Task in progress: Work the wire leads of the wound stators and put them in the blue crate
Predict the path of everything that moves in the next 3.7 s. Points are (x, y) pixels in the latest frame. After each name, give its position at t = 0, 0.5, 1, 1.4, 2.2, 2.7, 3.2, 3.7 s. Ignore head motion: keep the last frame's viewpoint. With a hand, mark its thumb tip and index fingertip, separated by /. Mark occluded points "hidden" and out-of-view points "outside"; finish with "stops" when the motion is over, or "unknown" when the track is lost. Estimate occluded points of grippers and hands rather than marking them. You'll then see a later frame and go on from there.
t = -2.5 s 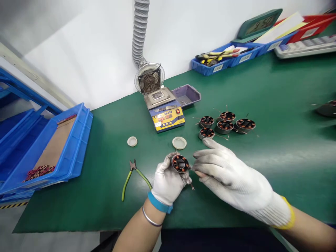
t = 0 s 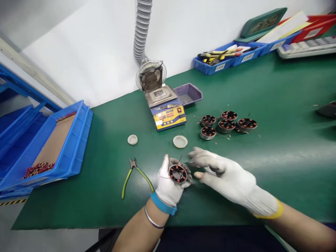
copper-wound stator: (177, 174) (203, 187) (191, 175) (201, 190) (195, 161) (199, 174) (196, 139) (195, 133)
left hand: (169, 149)/(174, 165) (193, 167)/(195, 178) unknown
right hand: (194, 167)/(194, 165) (202, 170)/(203, 178) (203, 176)/(204, 184) (201, 175)/(196, 182) (193, 169)/(188, 155) (209, 177)/(192, 173) (192, 138)/(194, 136) (190, 139)/(193, 127)

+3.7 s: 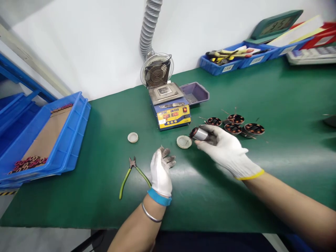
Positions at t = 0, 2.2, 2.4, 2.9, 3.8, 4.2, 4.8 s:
copper-wound stator: (199, 134) outside hidden outside hidden hidden hidden
copper-wound stator: (213, 133) (213, 133) (213, 133) (213, 133) (191, 163) (183, 175) (173, 169)
left hand: (158, 148)/(162, 149) (197, 165)/(191, 156) (193, 164)/(184, 156) (190, 164)/(178, 156) (195, 164)/(188, 156) (175, 155)/(187, 163) (165, 155)/(179, 164)
right hand: (193, 140)/(197, 128) outside unknown

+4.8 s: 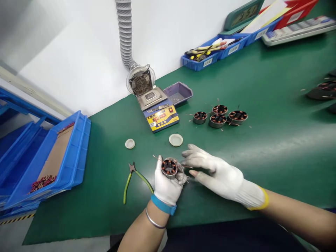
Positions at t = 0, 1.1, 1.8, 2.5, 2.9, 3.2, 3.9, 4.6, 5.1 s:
copper-wound stator: (170, 168) (179, 181) (187, 177) (176, 177) (177, 196) (177, 173) (173, 169) (185, 178) (189, 176)
left hand: (160, 156)/(171, 163) (148, 150)/(155, 167) (176, 154)/(193, 173) (168, 157)/(186, 180) (158, 154)/(160, 169) (166, 156)/(174, 170) (163, 156)/(176, 165) (174, 161)/(187, 175) (167, 150)/(184, 167)
right hand: (190, 169)/(181, 165) (184, 171)/(187, 186) (184, 161)/(183, 165) (179, 170)/(185, 170) (175, 172)/(179, 180) (179, 169)/(183, 179) unknown

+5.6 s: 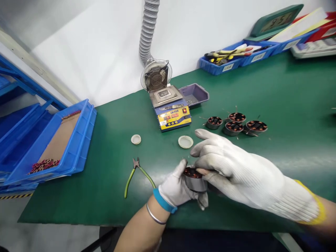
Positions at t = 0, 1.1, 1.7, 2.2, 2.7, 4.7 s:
copper-wound stator: (195, 179) (203, 142) (204, 133) (195, 120) (163, 81) outside
right hand: (202, 165)/(200, 171) (201, 150)/(198, 137) (199, 139)/(198, 128) (196, 123)/(188, 122) (163, 87)/(162, 84) outside

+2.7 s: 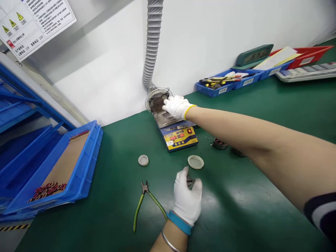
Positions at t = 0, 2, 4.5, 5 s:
copper-wound stator: (266, 148) (266, 148) (206, 210) (180, 189)
left hand: (197, 179)/(190, 167) (205, 183)/(194, 176) unknown

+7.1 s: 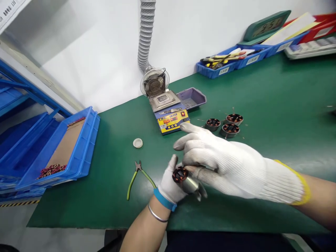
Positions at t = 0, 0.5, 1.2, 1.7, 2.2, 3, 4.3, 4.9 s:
copper-wound stator: (185, 179) (178, 164) (192, 184) (186, 179) (187, 176) (190, 153) (198, 143) (196, 135)
right hand: (190, 162)/(186, 166) (203, 138)/(199, 140) (192, 167)/(191, 171) (190, 170)/(188, 177) (191, 167)/(188, 173) (187, 163)/(187, 144) (195, 149)/(193, 138) (198, 138)/(190, 137)

